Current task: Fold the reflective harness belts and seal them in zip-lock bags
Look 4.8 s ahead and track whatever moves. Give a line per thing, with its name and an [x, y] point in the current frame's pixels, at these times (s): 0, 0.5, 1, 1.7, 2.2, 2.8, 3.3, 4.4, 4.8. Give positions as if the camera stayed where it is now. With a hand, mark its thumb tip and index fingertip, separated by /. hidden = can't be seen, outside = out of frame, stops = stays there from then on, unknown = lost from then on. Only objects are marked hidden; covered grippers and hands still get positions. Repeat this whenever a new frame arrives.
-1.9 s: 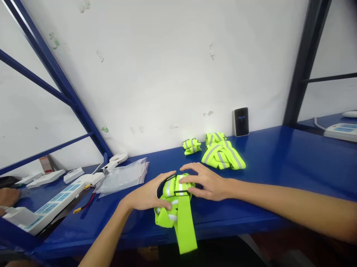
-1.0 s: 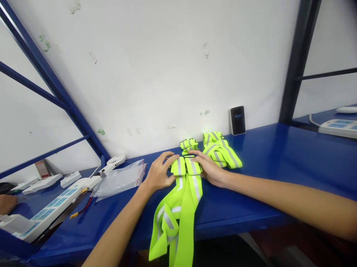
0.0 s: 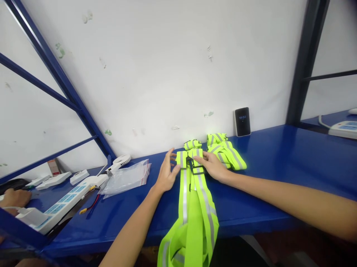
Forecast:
neon yellow reflective harness belt: [192, 200] [194, 201] [198, 201] [199, 205] stops
left hand: [180, 164]/[174, 149] [177, 158]/[179, 158] [184, 171]/[187, 161] [186, 164]/[187, 161] [185, 165]/[187, 164] [189, 168]/[188, 163] [189, 168]/[188, 161] [191, 169]/[193, 162] [192, 171]/[193, 164]
right hand: [194, 157]/[191, 156] [191, 165]/[186, 162] [194, 162]/[190, 162] [192, 164]/[189, 160] [190, 165]/[189, 166] [191, 165]/[190, 169] [190, 169]/[189, 151] [191, 168]/[194, 156] [193, 169]/[194, 156]

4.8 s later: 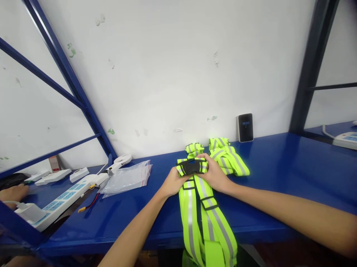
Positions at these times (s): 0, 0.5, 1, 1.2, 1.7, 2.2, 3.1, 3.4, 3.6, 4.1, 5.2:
neon yellow reflective harness belt: [203, 208] [204, 209] [206, 210] [206, 208] [204, 207] [203, 205] [197, 196] [195, 194] [195, 195] [197, 197] [197, 199]
left hand: [195, 175]/[196, 167] [195, 174]/[196, 168] [193, 170]/[198, 164] [193, 168]/[198, 163] [190, 165]/[193, 161] [190, 168]/[190, 162] [185, 165]/[185, 158] [182, 163]/[182, 159] [184, 164]/[183, 159] [184, 163]/[184, 159] [185, 165]/[185, 163]
right hand: [196, 172]/[197, 160] [194, 175]/[195, 160] [196, 171]/[196, 156] [195, 169]/[199, 148] [198, 166]/[200, 147] [195, 173]/[194, 159] [190, 172]/[188, 174] [189, 172]/[187, 179] [189, 173]/[186, 179] [196, 168]/[194, 159] [198, 157]/[190, 158]

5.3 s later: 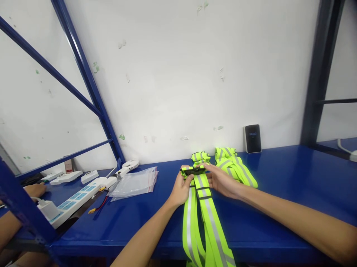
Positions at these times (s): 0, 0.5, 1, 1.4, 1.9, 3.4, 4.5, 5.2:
neon yellow reflective harness belt: [203, 208] [205, 212] [202, 210] [202, 211] [200, 210] [199, 210] [194, 208] [194, 206]
left hand: [192, 174]/[191, 170] [192, 185]/[190, 174] [191, 181]/[191, 173] [192, 183]/[193, 173] [194, 178]/[189, 166] [192, 174]/[189, 169] [195, 177]/[193, 169] [196, 177]/[193, 169]
right hand: [204, 165]/[197, 166] [204, 169]/[196, 170] [203, 171]/[195, 172] [203, 170]/[194, 171] [200, 175]/[193, 167] [202, 176]/[196, 170] [202, 179]/[201, 161] [198, 183]/[198, 172]

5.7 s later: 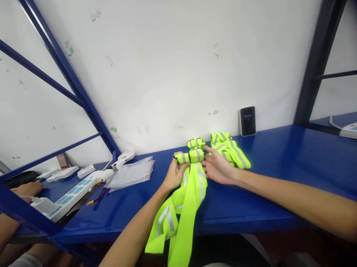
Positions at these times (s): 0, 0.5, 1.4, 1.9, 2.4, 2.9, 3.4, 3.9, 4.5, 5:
neon yellow reflective harness belt: [187, 190] [186, 191] [191, 183] [190, 180] [190, 181] [187, 177] [191, 177] [190, 172] [192, 170] [193, 171]
left hand: [188, 162]/[185, 156] [190, 167]/[186, 156] [193, 168]/[194, 160] [187, 162]/[189, 157] [188, 163]/[188, 157] [188, 164]/[187, 157] [189, 165]/[188, 154] [189, 170]/[184, 151] [191, 172]/[186, 151] [193, 174]/[187, 152]
right hand: [203, 148]/[190, 155] [195, 160]/[190, 152] [198, 162]/[193, 149] [197, 161]/[198, 144] [196, 162]/[196, 150] [197, 163]/[191, 154] [197, 160]/[194, 156] [196, 167]/[196, 146] [194, 165]/[193, 156] [194, 165]/[194, 154]

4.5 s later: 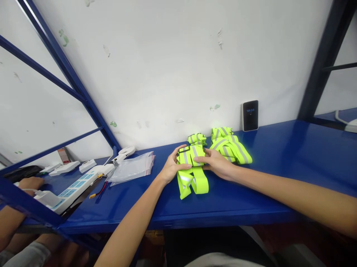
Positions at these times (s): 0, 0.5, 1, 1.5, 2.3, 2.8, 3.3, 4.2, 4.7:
neon yellow reflective harness belt: [192, 165] [193, 165] [193, 165] [193, 162] [195, 156] [198, 153] [199, 147] stops
left hand: [191, 167]/[186, 146] [193, 168]/[188, 147] [193, 168]/[188, 147] [181, 151]/[179, 142] [184, 155]/[184, 153] [192, 160]/[191, 149] [187, 161]/[188, 156] [193, 163]/[197, 156] [190, 166]/[199, 165]
right hand: [194, 160]/[193, 151] [194, 159]/[194, 149] [195, 161]/[194, 150] [195, 155]/[192, 148] [199, 148]/[192, 146] [199, 146]/[199, 141] [204, 138]/[204, 133] [207, 136]/[207, 132] [206, 139]/[205, 134]

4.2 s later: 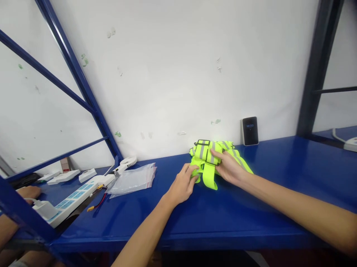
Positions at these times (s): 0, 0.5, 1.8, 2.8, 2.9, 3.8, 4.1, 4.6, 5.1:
left hand: [196, 177]/[201, 170] [193, 179]/[202, 179] [193, 177]/[200, 174] [193, 167]/[197, 172] [187, 165]/[191, 175] [194, 176]/[196, 166] [194, 175]/[190, 157] [196, 171]/[192, 179] [196, 168]/[197, 174]
right hand: [210, 149]/[210, 146] [209, 153]/[208, 147] [211, 149]/[207, 146] [216, 144]/[215, 139] [215, 145]/[214, 141] [210, 151]/[210, 145] stops

